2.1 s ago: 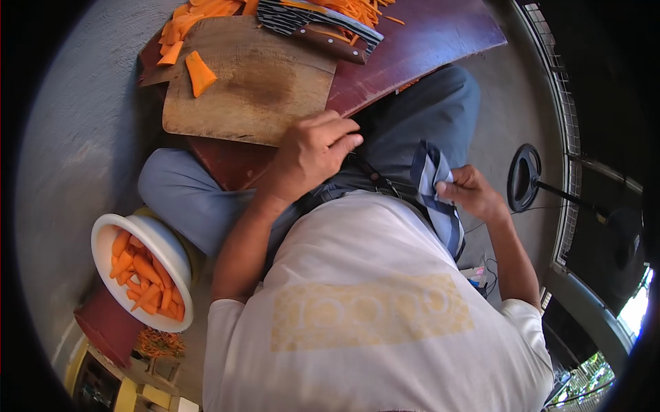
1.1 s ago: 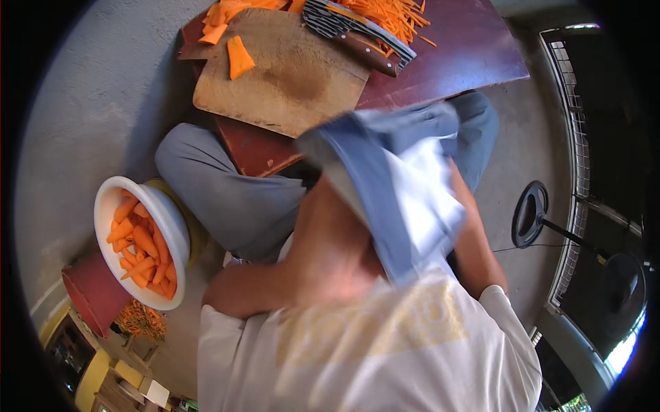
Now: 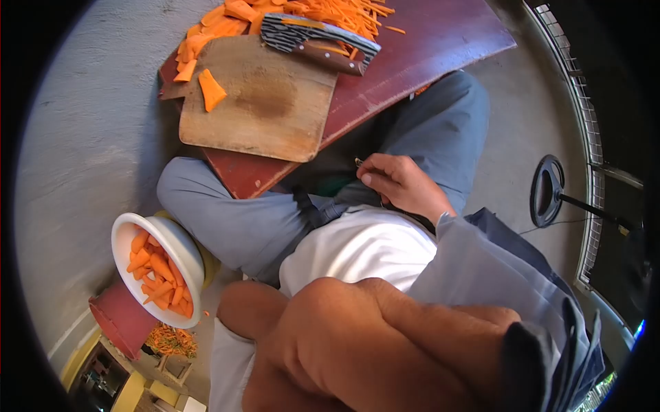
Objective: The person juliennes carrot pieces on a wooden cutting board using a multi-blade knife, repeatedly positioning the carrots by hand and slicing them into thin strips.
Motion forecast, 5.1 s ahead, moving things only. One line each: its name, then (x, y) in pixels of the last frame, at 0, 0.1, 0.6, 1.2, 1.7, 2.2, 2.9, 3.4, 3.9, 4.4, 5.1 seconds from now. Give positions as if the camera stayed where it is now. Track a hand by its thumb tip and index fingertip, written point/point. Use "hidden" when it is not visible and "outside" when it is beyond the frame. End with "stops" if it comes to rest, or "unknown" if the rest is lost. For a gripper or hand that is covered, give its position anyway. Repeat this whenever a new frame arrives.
blue and white handkerchief: (521, 304) (520, 304) (519, 305) (502, 295) (454, 195) (428, 192) stops
patterned cleaver with wooden handle: (316, 41) (316, 41) (316, 41) (316, 41) (316, 41) (316, 41) (301, 33) (322, 34) (328, 16) (296, 105) (297, 81)
flat carrot slice: (211, 91) (211, 91) (211, 91) (211, 91) (211, 91) (211, 91) (209, 88) (265, 96) (262, 99) (278, 108) (281, 112)
left hand: outside outside outside (332, 374)/(369, 356) (387, 209)/(389, 191) (423, 337)/(452, 309) (224, 98)/(206, 86) (283, 88)/(267, 77) (284, 114)/(259, 90) (293, 129)/(275, 102) (289, 127)/(274, 100)
right hand: (362, 178)/(360, 177) (364, 179)/(361, 176) (366, 176)/(362, 176) (510, 266)/(370, 254) (479, 180)/(472, 169) (453, 168)/(448, 148) (338, 70)/(298, 39) (342, 56)/(337, 31) (341, 23)/(338, 14) (324, 134)/(313, 94) (312, 119)/(288, 89)

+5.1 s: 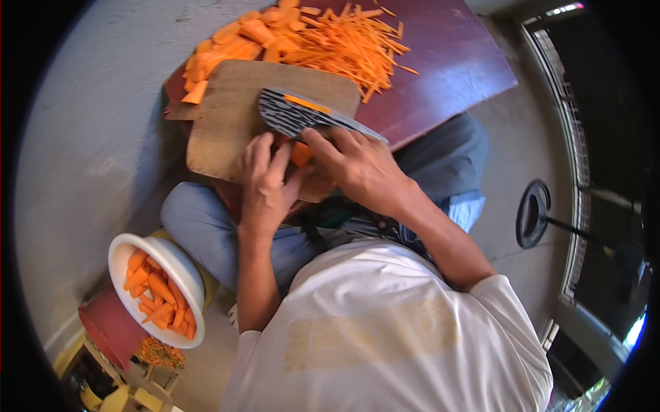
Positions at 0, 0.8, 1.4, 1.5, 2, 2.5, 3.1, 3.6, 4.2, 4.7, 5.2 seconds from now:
blue and white handkerchief: (462, 211) (464, 230) hidden hidden hidden hidden hidden hidden hidden hidden hidden
patterned cleaver with wooden handle: (312, 119) (321, 124) (321, 124) (321, 124) (321, 124) (321, 124) (309, 107) (314, 155) (313, 158) (301, 152) (311, 155)
flat carrot slice: (297, 152) (293, 151) (291, 149) (291, 149) (291, 149) (291, 149) (291, 148) (290, 144) (289, 147) (287, 145) (285, 142)
left hand: (304, 168)/(291, 140) (301, 172)/(287, 146) (260, 179)/(249, 168) (265, 181)/(254, 170) (267, 186)/(256, 170) (267, 185)/(255, 170) (300, 172)/(291, 143) (301, 165)/(295, 142) (300, 164)/(296, 145) (297, 160)/(293, 143) (303, 163)/(297, 146)
right hand: (330, 165)/(309, 134) (472, 235)/(473, 224) (441, 341)/(438, 338) (438, 335)/(436, 330) (442, 324)/(442, 315) (457, 300)/(456, 291) (338, 160)/(315, 117) (350, 202)/(328, 155) (339, 193)/(322, 153) (333, 191)/(314, 151) (340, 195)/(325, 152)

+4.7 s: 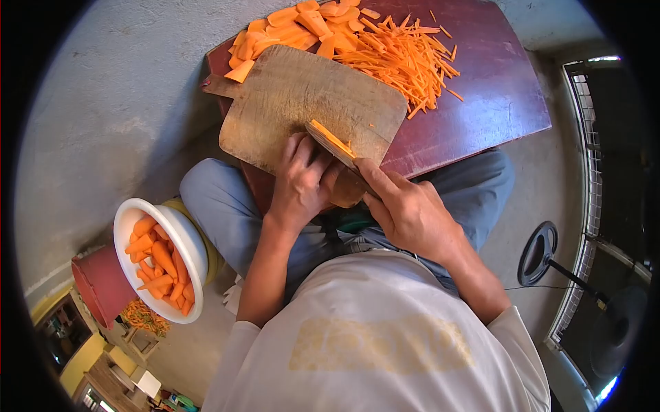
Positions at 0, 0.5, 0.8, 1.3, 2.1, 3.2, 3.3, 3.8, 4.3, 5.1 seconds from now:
patterned cleaver with wooden handle: (342, 154) (351, 160) (344, 158) (328, 142) (332, 146) (336, 152) (340, 154) (330, 153) (333, 159) (335, 163)
left hand: (337, 162)/(336, 145) (342, 166)/(339, 148) (342, 170)/(339, 151) (341, 171)/(338, 153) (332, 161)/(330, 148) (335, 167)/(335, 154) (334, 165)/(334, 152) (332, 169)/(332, 158) (328, 169)/(330, 160) (325, 172)/(330, 163)
right hand: (370, 202)/(360, 159) (376, 207)/(370, 162) (367, 211)/(361, 166) (356, 190)/(348, 149) (357, 192)/(351, 153) (363, 192)/(358, 160) (366, 198)/(362, 162) (353, 193)/(352, 165) (356, 203)/(356, 178) (363, 211)/(355, 171)

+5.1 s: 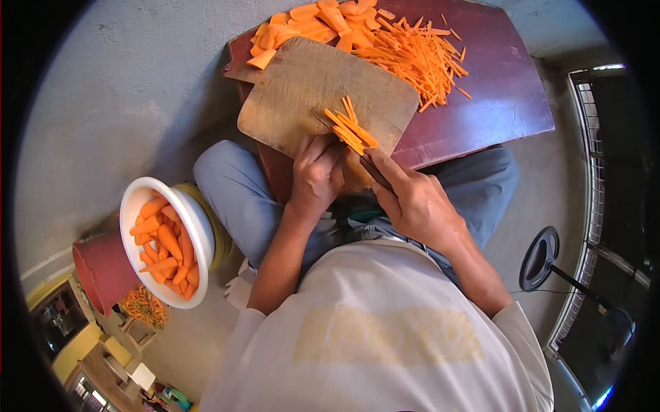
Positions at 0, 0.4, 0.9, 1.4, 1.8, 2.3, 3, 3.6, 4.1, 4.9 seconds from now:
patterned cleaver with wooden handle: (351, 147) (347, 147) (340, 139) (349, 150) (346, 150) (341, 143) (341, 144) (343, 148) (398, 95) (441, 74)
small bunch of carrot strips: (351, 127) (351, 127) (351, 127) (351, 127) (351, 127) (351, 127) (351, 127) (351, 127) (416, 95) (432, 87)
left hand: (341, 155)/(346, 147) (339, 154)/(343, 146) (339, 157)/(346, 145) (337, 160)/(341, 147) (336, 160)/(340, 146) (338, 157)/(341, 145) (340, 160)/(341, 146) (337, 159)/(340, 150) (323, 150)/(325, 146) (412, 67)/(402, 49)
right hand: (378, 191)/(372, 151) (370, 186)/(368, 156) (362, 178)/(360, 147) (370, 190)/(365, 152) (367, 190)/(362, 153) (364, 183)/(360, 146) (363, 184)/(360, 149) (368, 187)/(364, 151) (419, 111)/(417, 89) (454, 125)/(459, 92)

